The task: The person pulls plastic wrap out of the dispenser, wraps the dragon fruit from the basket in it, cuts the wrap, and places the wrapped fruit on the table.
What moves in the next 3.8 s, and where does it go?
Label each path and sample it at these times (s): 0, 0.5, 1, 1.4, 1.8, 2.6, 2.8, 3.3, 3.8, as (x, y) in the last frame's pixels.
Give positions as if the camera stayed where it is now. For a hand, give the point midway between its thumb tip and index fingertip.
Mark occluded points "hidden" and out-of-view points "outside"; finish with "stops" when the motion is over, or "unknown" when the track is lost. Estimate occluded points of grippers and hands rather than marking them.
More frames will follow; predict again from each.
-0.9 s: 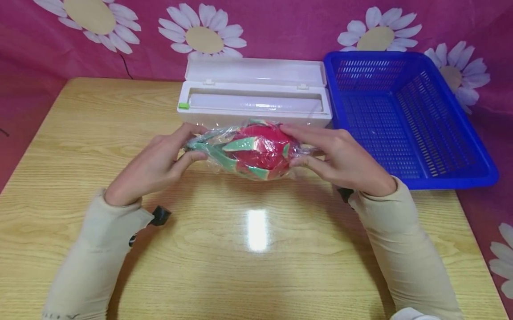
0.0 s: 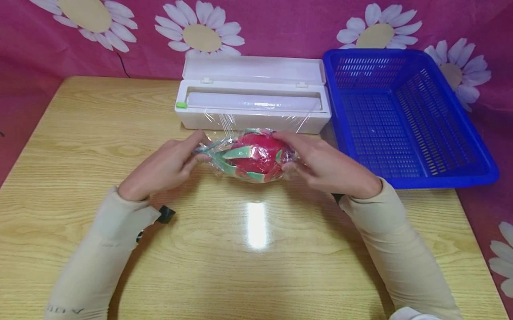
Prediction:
left hand: (216, 155) (217, 156) (218, 157) (218, 158) (218, 157) (217, 151) (218, 149) (219, 149) (202, 125)
right hand: (279, 151) (276, 154) (276, 153) (274, 155) (274, 157) (265, 156) (265, 155) stops

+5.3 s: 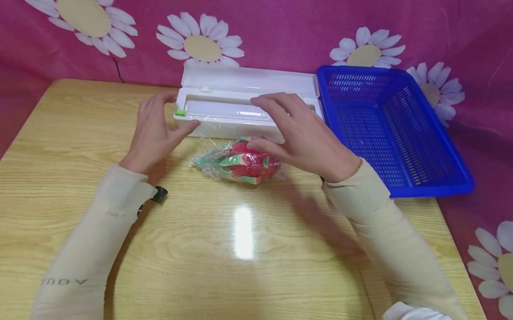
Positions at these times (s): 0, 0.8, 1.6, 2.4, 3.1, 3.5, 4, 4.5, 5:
left hand: (194, 112) (190, 113) (188, 116) (189, 120) stops
right hand: (255, 126) (241, 112) (223, 105) (209, 105) (194, 115) (190, 117) (184, 118) (185, 118) (191, 117)

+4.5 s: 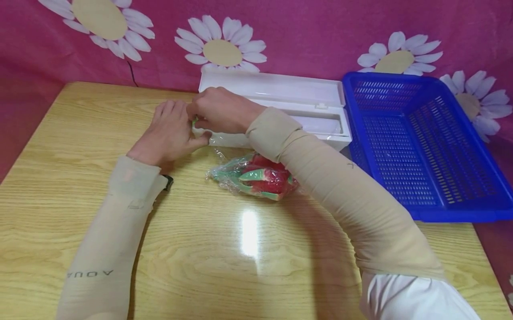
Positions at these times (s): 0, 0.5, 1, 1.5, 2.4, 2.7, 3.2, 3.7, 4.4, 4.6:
right hand: (202, 125) (209, 124) (213, 126) (217, 125) (221, 124) (223, 124) (230, 126) (237, 127) (252, 127) (258, 127)

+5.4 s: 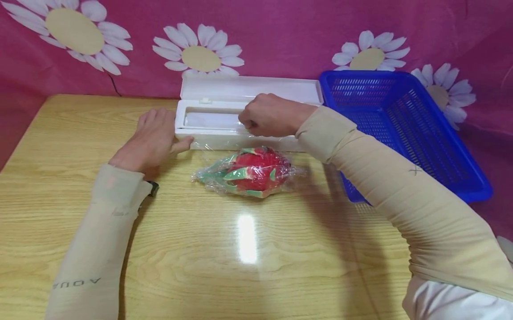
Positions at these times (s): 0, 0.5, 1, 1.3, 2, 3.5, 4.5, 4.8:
right hand: (258, 128) (269, 128) (287, 130) (296, 130) (302, 132) (321, 132) stops

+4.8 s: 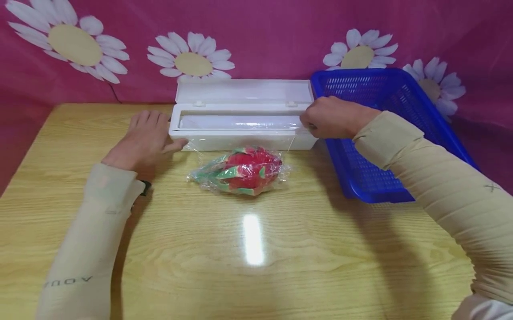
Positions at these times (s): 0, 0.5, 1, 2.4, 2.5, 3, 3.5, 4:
left hand: (181, 138) (180, 127) (181, 139) (204, 147) (205, 147) (202, 151) (201, 144) (206, 145)
right hand: (314, 130) (297, 125) (278, 123) (292, 139) (292, 142) (291, 148) (290, 148) (285, 149)

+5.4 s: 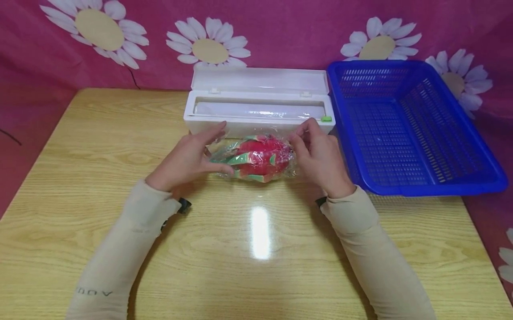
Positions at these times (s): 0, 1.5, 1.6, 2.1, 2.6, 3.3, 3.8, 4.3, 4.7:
left hand: (236, 146) (246, 158) (245, 159) (237, 148) (241, 149) (247, 154) (248, 150) (253, 147) (252, 149)
right hand: (296, 138) (277, 155) (275, 153) (287, 152) (290, 157) (289, 159) (286, 143) (281, 140) (278, 144)

